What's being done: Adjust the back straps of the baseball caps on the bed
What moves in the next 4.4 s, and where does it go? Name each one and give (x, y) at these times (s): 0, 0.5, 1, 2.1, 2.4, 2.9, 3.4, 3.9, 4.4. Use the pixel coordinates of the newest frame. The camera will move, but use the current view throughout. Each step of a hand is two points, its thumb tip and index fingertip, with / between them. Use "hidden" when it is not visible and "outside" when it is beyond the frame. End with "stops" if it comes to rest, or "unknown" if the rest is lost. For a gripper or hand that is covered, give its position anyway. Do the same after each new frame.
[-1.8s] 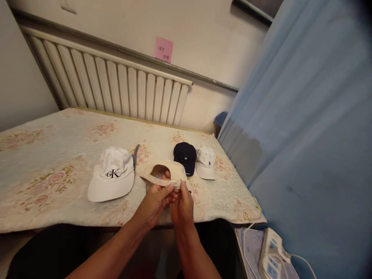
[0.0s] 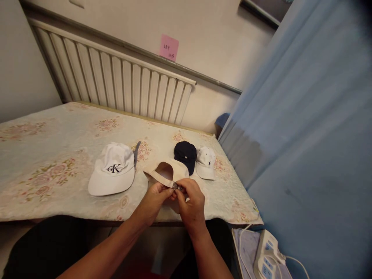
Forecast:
left hand: (176, 189)/(176, 189) (176, 190)/(177, 188) (176, 190)/(175, 187) (167, 194)/(167, 196) (169, 187)/(172, 182) (167, 187)/(171, 185) (165, 189)/(168, 179) (146, 177)/(151, 163) (148, 177)/(154, 166)
right hand: (180, 191)/(175, 186) (178, 191)/(173, 183) (178, 191)/(172, 183) (181, 183)/(173, 180) (177, 183)/(171, 182) (182, 182)/(171, 182) unknown

